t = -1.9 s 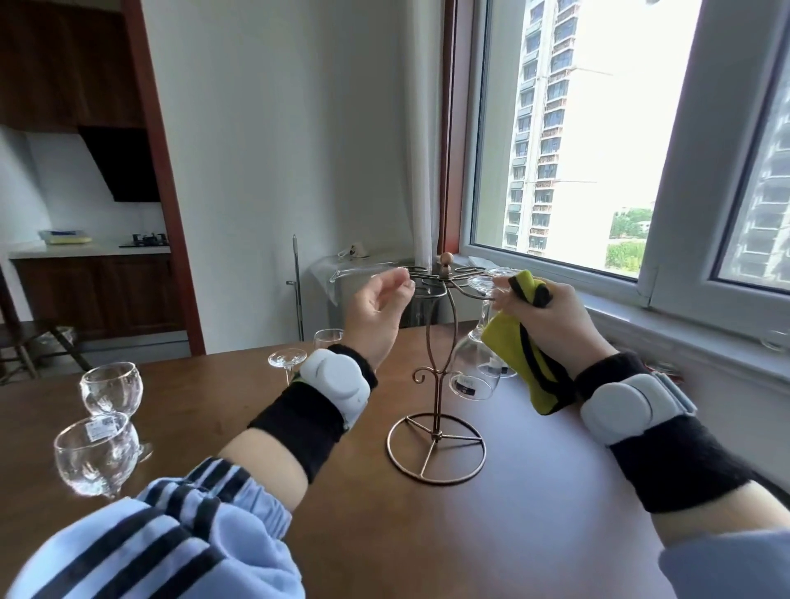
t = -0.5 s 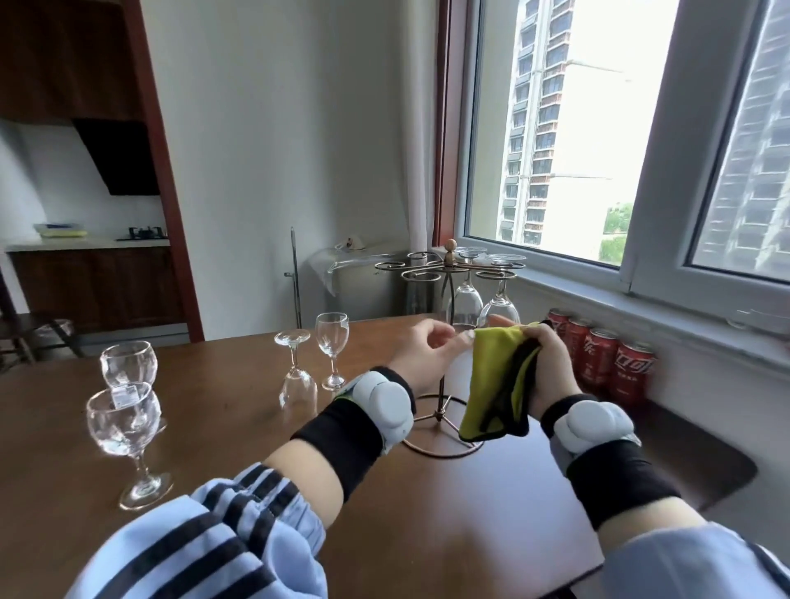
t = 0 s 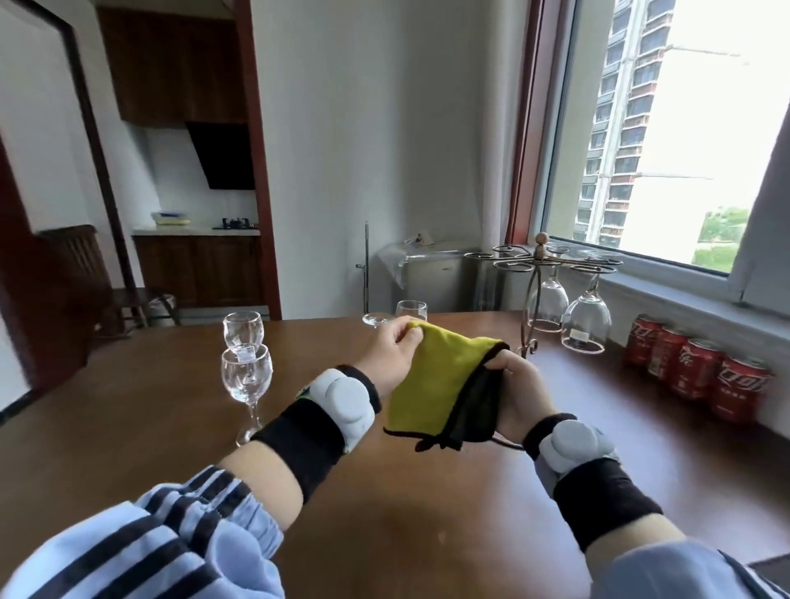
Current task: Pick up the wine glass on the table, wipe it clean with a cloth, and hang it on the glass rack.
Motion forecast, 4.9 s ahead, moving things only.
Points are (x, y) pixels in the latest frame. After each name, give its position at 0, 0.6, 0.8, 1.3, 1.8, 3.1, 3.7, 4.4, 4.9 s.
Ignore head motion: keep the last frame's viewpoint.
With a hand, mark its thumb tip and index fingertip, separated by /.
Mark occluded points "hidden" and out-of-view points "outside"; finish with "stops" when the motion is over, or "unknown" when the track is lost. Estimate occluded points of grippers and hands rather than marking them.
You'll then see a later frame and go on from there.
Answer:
yellow cloth with black trim: (444, 385) (325, 390) (342, 388) (311, 365) (275, 368) (309, 344) (315, 342) (317, 342) (316, 350)
clear wine glass: (248, 388) (248, 388) (248, 388) (246, 385) (258, 375) (290, 339) (296, 341) (305, 341) (309, 353)
left hand: (418, 328)/(431, 334) (283, 317)/(303, 315) (274, 340)/(282, 335) (266, 388)/(227, 362) (278, 377)/(263, 361) (289, 352)/(291, 371) (302, 354)/(304, 378) (308, 356)/(309, 383) (292, 377)/(296, 395)
right hand: (479, 361)/(451, 352) (340, 373)/(332, 368) (348, 347)/(339, 361) (322, 324)/(318, 330) (286, 327)/(252, 346) (312, 298)/(300, 311) (323, 296)/(281, 305) (335, 297)/(299, 318) (347, 305)/(316, 321)

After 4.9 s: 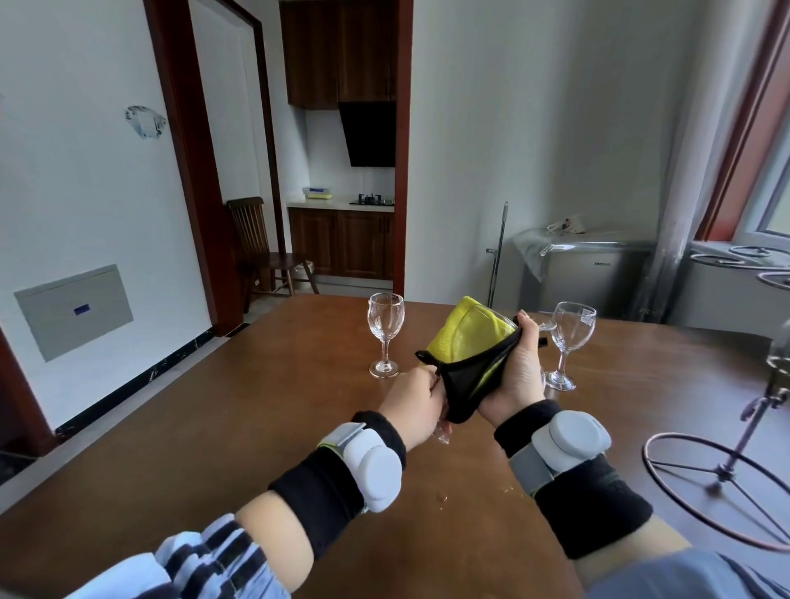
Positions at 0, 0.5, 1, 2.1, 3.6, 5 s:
yellow cloth with black trim: (472, 352) (475, 359) (478, 372) (479, 377) (470, 366) (440, 422)
clear wine glass: (469, 358) (474, 371) (473, 375) (476, 361) (472, 351) (432, 354)
left hand: (441, 377)/(445, 400) (455, 391)/(454, 417) (450, 388)/(445, 418) (432, 392)/(436, 396) (424, 433)/(421, 420) (461, 351)/(449, 339)
right hand: (515, 305)/(475, 319) (520, 319)/(485, 331) (517, 329)/(489, 345) (516, 322)/(475, 344) (478, 308)/(470, 336) (412, 375)/(408, 391)

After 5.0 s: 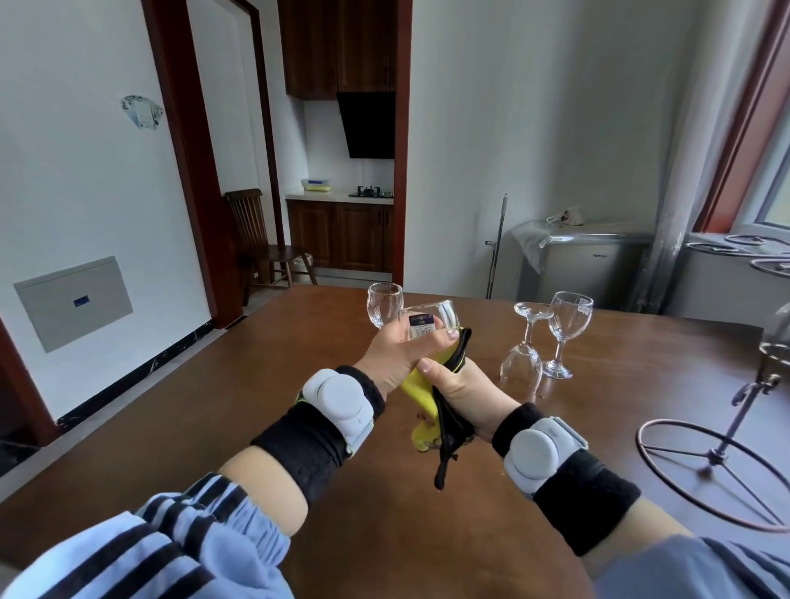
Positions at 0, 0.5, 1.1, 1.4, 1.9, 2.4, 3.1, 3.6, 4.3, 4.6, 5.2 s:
yellow cloth with black trim: (438, 405) (426, 402) (432, 448) (429, 457) (422, 439) (425, 431) (447, 402) (454, 401) (466, 384) (489, 343) (450, 355)
clear wine glass: (431, 340) (399, 343) (407, 357) (396, 362) (374, 357) (379, 354) (395, 322) (431, 344) (428, 353) (424, 386) (426, 361)
left hand: (459, 335)/(447, 325) (416, 319)/(415, 331) (424, 325)/(425, 359) (413, 338)/(408, 365) (393, 327)/(388, 356) (397, 321)/(389, 351) (395, 298)/(396, 308) (462, 337)/(433, 310) (449, 325)/(429, 341) (463, 375)/(434, 357) (440, 379)/(431, 335)
right hand: (411, 358)/(407, 376) (399, 383)/(404, 381) (402, 409)/(394, 412) (395, 422)/(396, 429) (395, 425)/(397, 410) (395, 439)/(393, 417) (476, 351)/(430, 369) (464, 360)/(451, 364) (487, 359)/(464, 361) (498, 304)/(475, 306) (427, 365)/(437, 376)

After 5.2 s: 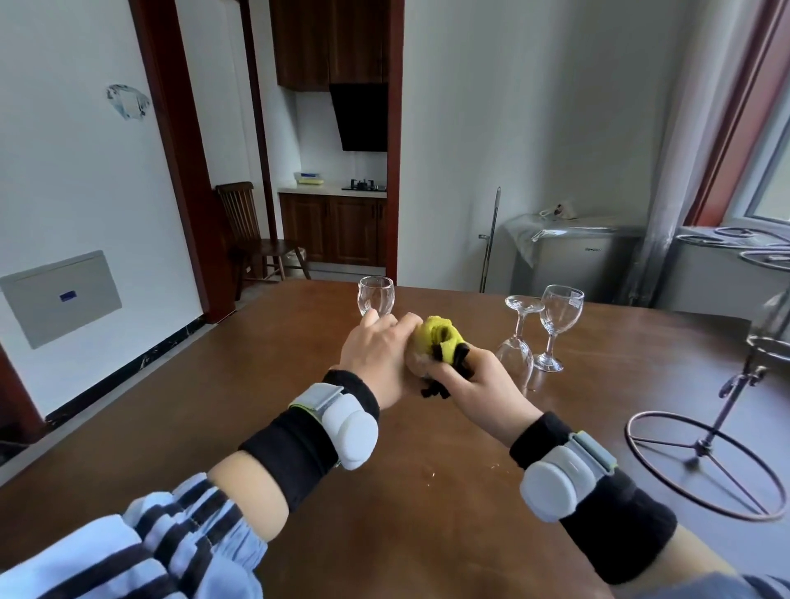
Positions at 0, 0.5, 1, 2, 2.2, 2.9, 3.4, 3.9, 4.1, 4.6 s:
yellow cloth with black trim: (439, 350) (451, 373) (464, 368) (449, 358) (456, 365) (444, 358) (440, 361) (441, 369) stops
left hand: (429, 374)/(420, 329) (450, 402)/(436, 332) (448, 355)/(423, 332) (413, 301)/(401, 352) (418, 313)/(403, 331) (413, 296)/(391, 349) (403, 317)/(393, 353) (397, 327)/(385, 361) (406, 307)/(393, 360) (404, 315)/(393, 361)
right hand: (416, 359)/(426, 371) (432, 349)/(431, 377) (464, 311)/(429, 345) (419, 337)/(411, 344) (440, 314)/(418, 328) (407, 364)/(403, 348) (397, 387)/(400, 365) (415, 349)/(408, 359) (423, 339)/(416, 362) (421, 336)/(426, 377)

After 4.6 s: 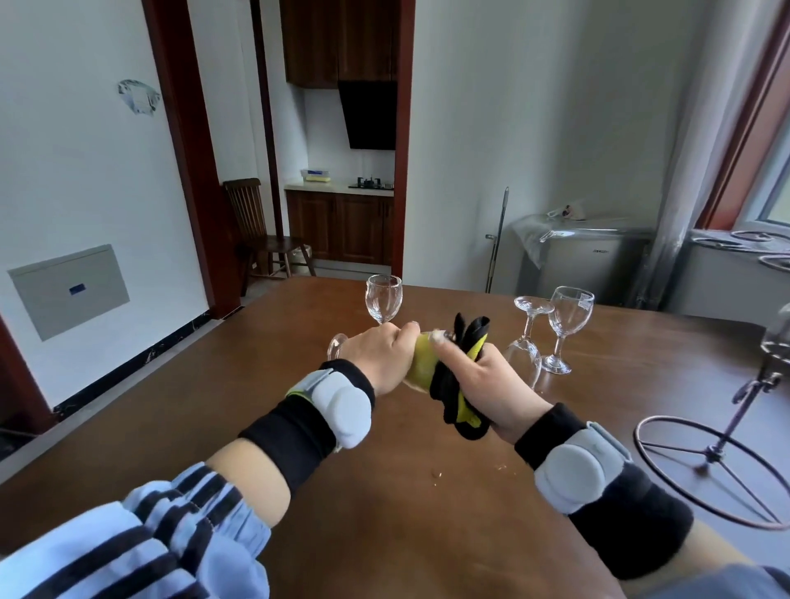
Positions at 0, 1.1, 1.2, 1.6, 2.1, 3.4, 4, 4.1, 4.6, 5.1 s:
yellow cloth with black trim: (452, 372) (463, 348) (464, 347) (472, 352) (481, 349) (635, 418) (772, 476) outside outside outside
clear wine glass: (416, 361) (421, 320) (424, 320) (428, 324) (488, 360) (666, 358) outside outside outside outside
left hand: (414, 315)/(402, 360) (386, 294)/(423, 343) (388, 289)/(426, 340) (420, 283)/(441, 335) (483, 334)/(474, 366) (616, 341)/(600, 357) (778, 339)/(781, 363) outside outside outside
right hand: (431, 335)/(436, 376) (495, 326)/(454, 319) (498, 305)/(456, 312) (504, 339)/(473, 317) (521, 300)/(476, 310) (675, 365)/(621, 377) outside/(760, 414) outside outside outside

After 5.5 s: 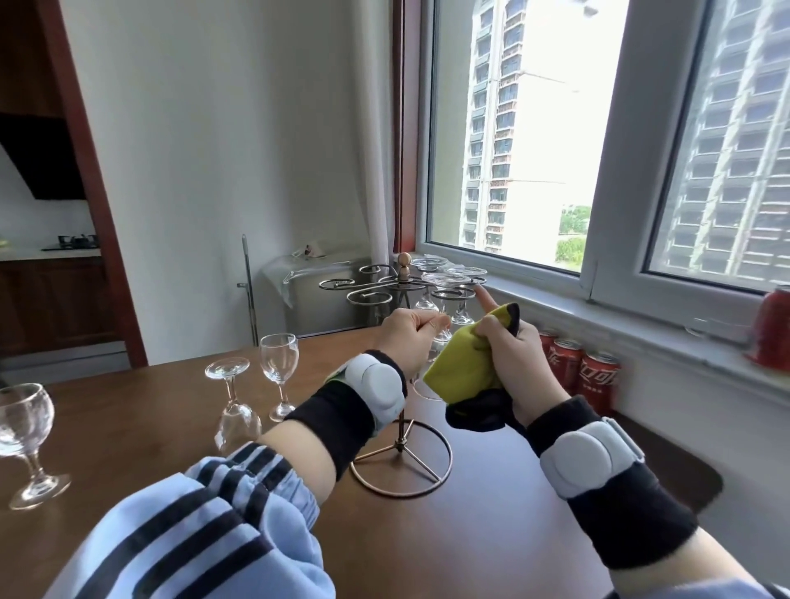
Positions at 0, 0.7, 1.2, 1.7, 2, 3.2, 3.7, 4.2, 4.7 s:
yellow cloth with black trim: (473, 372) (468, 378) (449, 381) (425, 384) (437, 378) (310, 444) (287, 437) (303, 430) (269, 392)
clear wine glass: (434, 343) (457, 311) (445, 339) stops
clear wine glass: (235, 410) (235, 410) (235, 410) (235, 410) (235, 410) (235, 410) (235, 410) (225, 410) (194, 395)
left hand: (446, 316)/(452, 324) (456, 332)/(463, 329) (415, 319)/(398, 317) (373, 293)/(370, 289) (392, 301)/(382, 295) (273, 377)/(280, 373) (196, 404)/(181, 400) (246, 381)/(247, 389) (213, 340)/(212, 366)
right hand: (477, 323)/(463, 296) (467, 328)/(462, 301) (459, 331)/(469, 296) (434, 330)/(467, 283) (448, 320)/(477, 278) (324, 425)/(311, 423) (292, 388)/(287, 401) (307, 384)/(307, 398) (275, 358)/(261, 367)

